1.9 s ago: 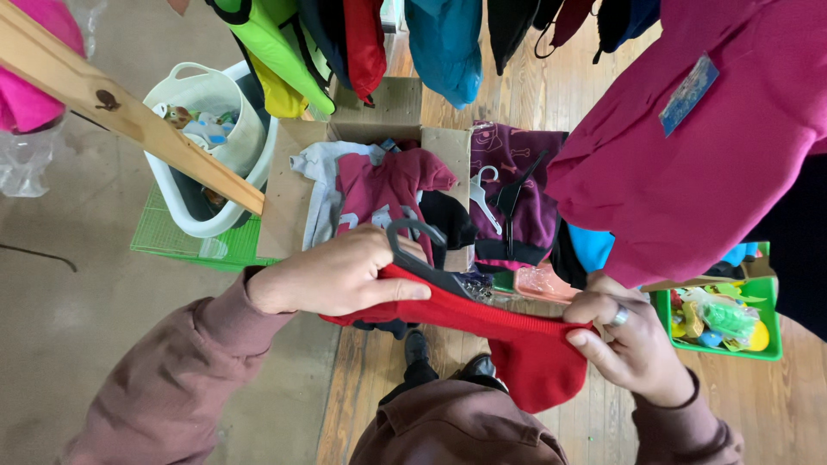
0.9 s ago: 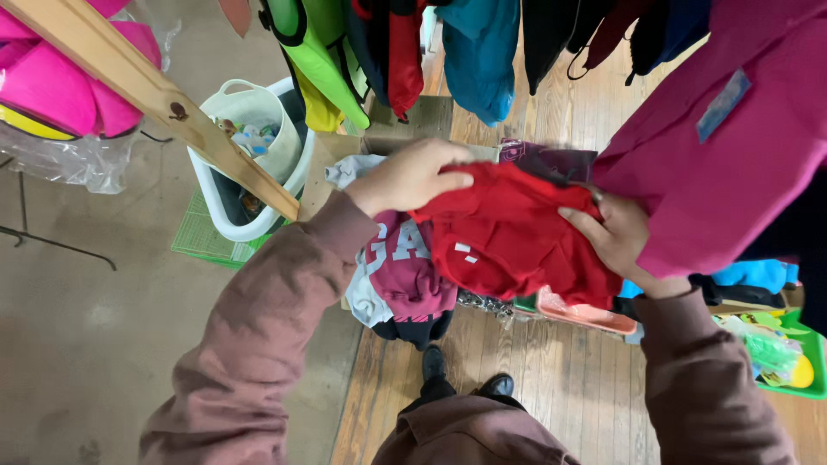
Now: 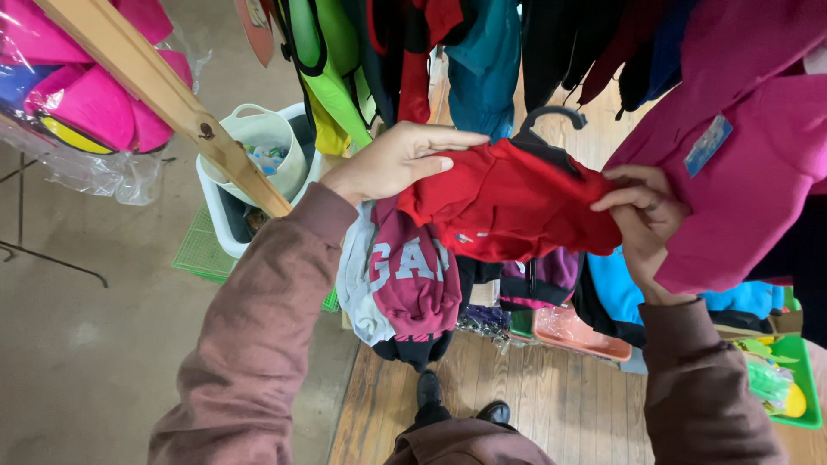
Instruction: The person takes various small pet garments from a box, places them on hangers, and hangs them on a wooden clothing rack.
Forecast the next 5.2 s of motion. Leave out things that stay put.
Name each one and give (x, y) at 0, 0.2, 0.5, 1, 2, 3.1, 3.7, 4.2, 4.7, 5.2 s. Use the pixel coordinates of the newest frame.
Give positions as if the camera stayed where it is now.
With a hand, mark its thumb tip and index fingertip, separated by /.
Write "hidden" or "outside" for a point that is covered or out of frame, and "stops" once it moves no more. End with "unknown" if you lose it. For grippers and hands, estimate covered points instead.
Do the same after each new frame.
red pet sweater: (510, 204) (511, 212) (508, 230) (509, 202) (529, 214) (634, 168) (649, 161) (656, 157) (629, 178) (629, 178)
dark gray plastic hanger: (540, 145) (536, 155) (535, 172) (530, 133) (553, 128) (740, 50) (749, 55) (772, 57) (814, 75) hidden
maroon GAP pet sweatshirt: (413, 269) (413, 269) (413, 269) (413, 269) (413, 269) (413, 269) (413, 269) (413, 269) (413, 269) (414, 251)
left hand: (454, 163)/(484, 137) (451, 169)/(485, 151) (463, 187)/(495, 154) (476, 155)/(488, 131) (467, 127)/(476, 124) (569, 115)/(601, 85) (540, 133)/(568, 124) (502, 153)/(525, 145) (400, 241)/(409, 236) (396, 248)/(383, 241)
right hand: (619, 193)/(597, 210) (579, 206)/(579, 163) (581, 196)/(567, 174) (602, 188)/(578, 201) (593, 203)/(589, 179) (718, 176)/(752, 117) (727, 200)/(768, 126) (722, 211)/(766, 139) (557, 324)/(543, 308) (514, 280)/(518, 271)

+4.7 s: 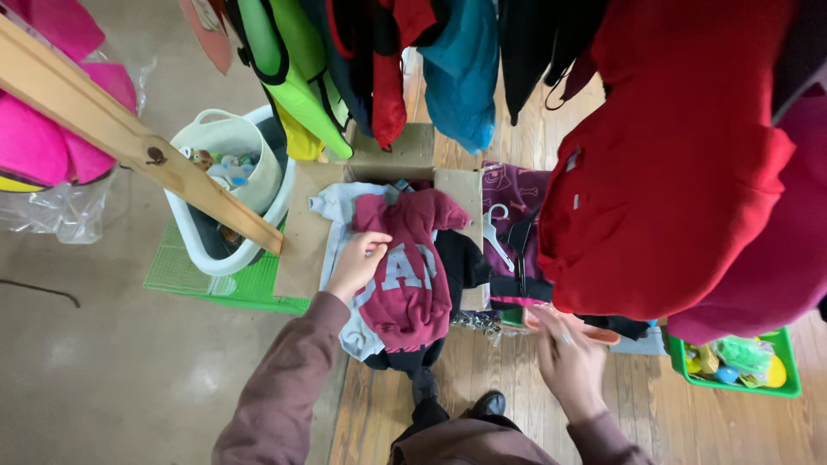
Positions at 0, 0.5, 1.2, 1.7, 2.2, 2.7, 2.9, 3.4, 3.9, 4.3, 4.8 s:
maroon GAP pet sweatshirt: (407, 269) (400, 267) (400, 265) (389, 286) (397, 315) (413, 305) (414, 333) (350, 362) (364, 309) (390, 280) (396, 291)
white plastic hanger: (492, 232) (492, 232) (500, 269) (532, 313) (602, 356) (497, 303) (477, 296) (406, 317) (430, 191) (452, 150) (480, 177)
left hand: (383, 245)/(392, 239) (379, 251)/(365, 244) (383, 257)/(380, 245) (392, 312)/(388, 277) (398, 327)/(405, 283) (394, 308)/(398, 274) (394, 315)/(399, 282) (349, 344)/(343, 281) (381, 259)/(374, 229) (381, 205)/(384, 209) (385, 209)/(395, 203)
right hand: (549, 325)/(533, 309) (501, 273)/(505, 264) (525, 295)/(513, 285) (553, 344)/(548, 352) (587, 388)/(604, 407) (506, 317)/(489, 312) (480, 296)/(462, 315) (437, 333)/(450, 373) (453, 216)/(458, 253) (471, 182)/(463, 213) (516, 197)/(503, 214)

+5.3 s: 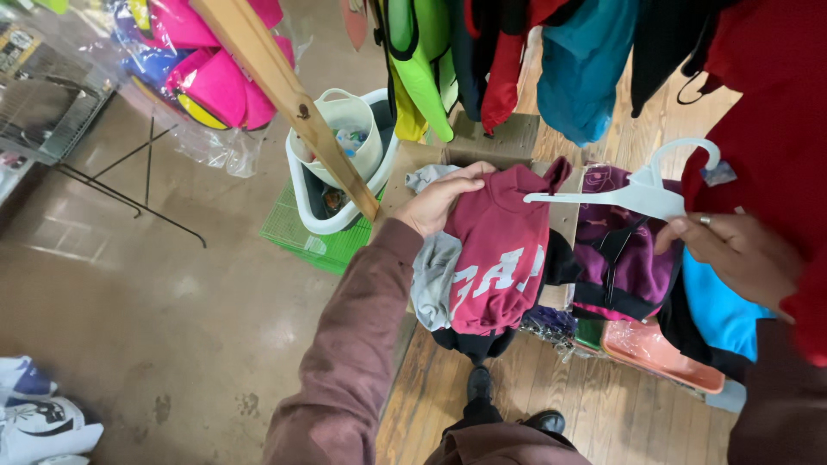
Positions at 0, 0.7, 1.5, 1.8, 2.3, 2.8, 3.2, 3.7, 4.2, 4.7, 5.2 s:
maroon GAP pet sweatshirt: (501, 248) (510, 252) (498, 263) (500, 262) (494, 264) (500, 260) (507, 255) (544, 257) (577, 225) (573, 216) (581, 209)
white plastic hanger: (646, 195) (585, 204) (554, 200) (545, 191) (532, 187) (508, 195) (501, 188) (547, 202) (609, 136) (634, 157) (661, 140)
left hand: (485, 184)/(495, 177) (513, 188)/(520, 185) (543, 199)/(515, 202) (532, 193)/(518, 196) (511, 188)/(519, 180) (482, 191)/(497, 183) (486, 183)/(462, 194) (534, 209)/(530, 206) (516, 175)/(518, 174) (555, 146)/(564, 144) (533, 133)/(547, 128)
right hand: (675, 221)/(658, 255) (608, 227)/(588, 238) (566, 226)/(554, 225) (678, 221)/(583, 217) (557, 255)/(549, 243) (594, 255)/(590, 245) (602, 260)/(602, 247) (617, 220)/(610, 216) (652, 175)/(643, 185) (636, 189)/(624, 165) (688, 150)/(676, 156)

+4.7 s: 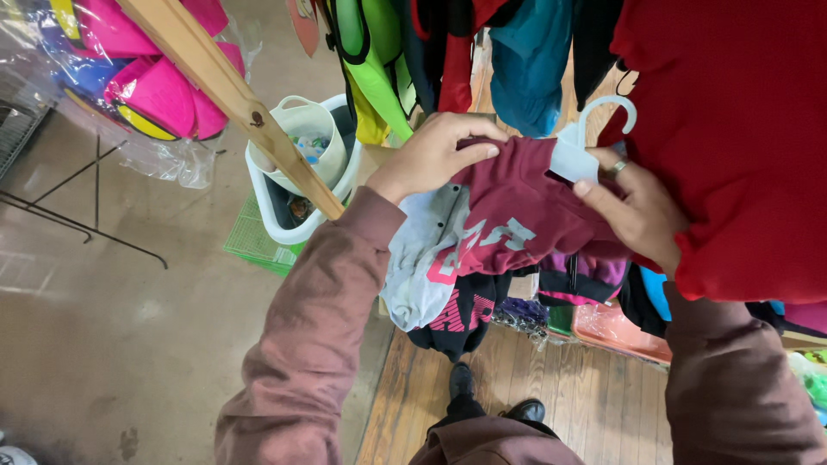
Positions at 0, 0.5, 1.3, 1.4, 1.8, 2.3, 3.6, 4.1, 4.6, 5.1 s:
maroon GAP pet sweatshirt: (523, 213) (531, 206) (532, 188) (530, 189) (514, 174) (576, 169) (619, 203) (620, 211) (633, 190) (637, 163)
white plastic hanger: (574, 155) (595, 138) (582, 106) (579, 103) (566, 91) (631, 29) hidden hidden hidden outside
left hand: (501, 148)/(510, 145) (480, 137)/(493, 131) (476, 126)/(496, 120) (473, 119)/(495, 113) (472, 88)/(490, 75) (546, 29)/outside outside outside outside outside
right hand: (578, 185)/(566, 163) (620, 146)/(611, 151) (626, 140)/(622, 133) (625, 140)/(624, 131) (600, 161)/(609, 125) (662, 117)/(676, 58) (771, 65)/(756, 12) (789, 81)/(757, 141) (785, 51)/(767, 16) (776, 61)/(758, 24)

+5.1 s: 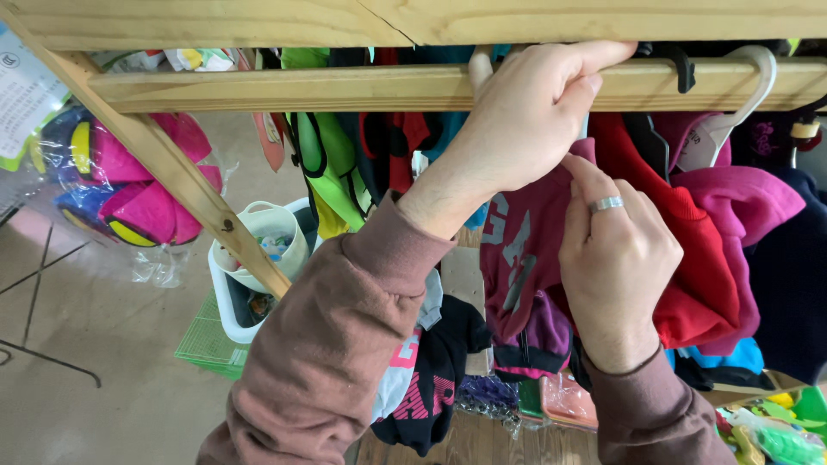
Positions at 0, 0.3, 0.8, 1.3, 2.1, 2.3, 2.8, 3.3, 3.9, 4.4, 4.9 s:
maroon GAP pet sweatshirt: (523, 245) (532, 233) (531, 236) (538, 217) (541, 218) (541, 216) (546, 217) (562, 219) (580, 220) (565, 212) (565, 212)
white plastic hanger: (581, 127) (587, 132) (583, 128) (580, 126) (580, 136) (580, 138) (595, 146) (607, 141) (616, 138) stops
left hand: (582, 72)/(633, 47) (583, 84)/(640, 69) (565, 91)/(639, 64) (498, 140)/(509, 121) (530, 111)/(542, 104) (534, 109)/(546, 101) (557, 102)/(565, 87) (550, 117)/(556, 100) (487, 232)/(497, 216) (395, 352)/(397, 344) (383, 394)/(391, 383)
right hand: (588, 177)/(571, 157) (594, 185)/(588, 161) (590, 194)/(611, 155) (594, 196)/(615, 159) (597, 238)/(615, 226) (600, 232)/(616, 226) (584, 243)/(605, 246) (623, 253)/(626, 244) (671, 246)/(682, 225) outside/(693, 441) (525, 338)/(539, 325)

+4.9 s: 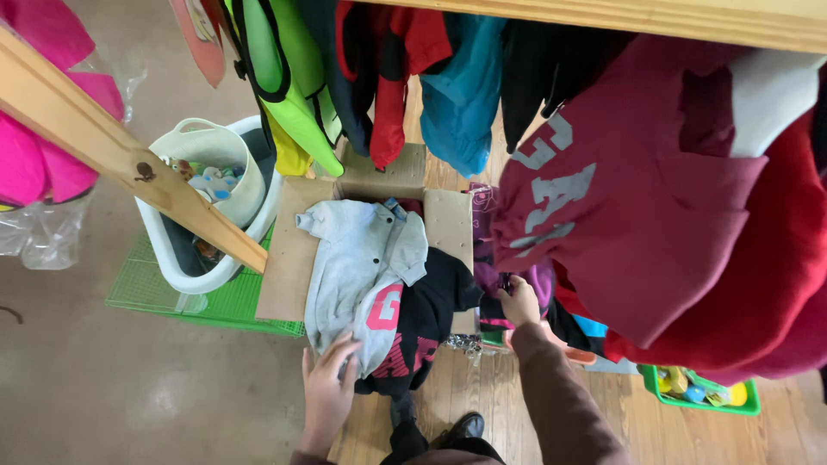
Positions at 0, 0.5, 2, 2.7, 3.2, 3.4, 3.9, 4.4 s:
black plastic hanger: hidden hidden (526, 271) (514, 292) (506, 307) (526, 329) (482, 310) (450, 265)
light gray pet hoodie: (359, 271) (359, 271) (359, 271) (359, 271) (359, 271) (359, 271) (364, 259) (385, 321)
left hand: (353, 358)/(362, 346) (341, 330)/(353, 325) (393, 343)/(398, 328) (368, 358)/(372, 345) (375, 300)/(378, 289) (386, 278)/(370, 264) (395, 264)/(393, 265) (450, 353)/(444, 353)
right hand: (498, 289)/(512, 275) (526, 280)/(518, 281) (514, 282)/(515, 275) (530, 288)/(515, 282) (516, 290)/(505, 289) (529, 330)/(518, 355) (482, 324)/(479, 370) (448, 315)/(442, 280)

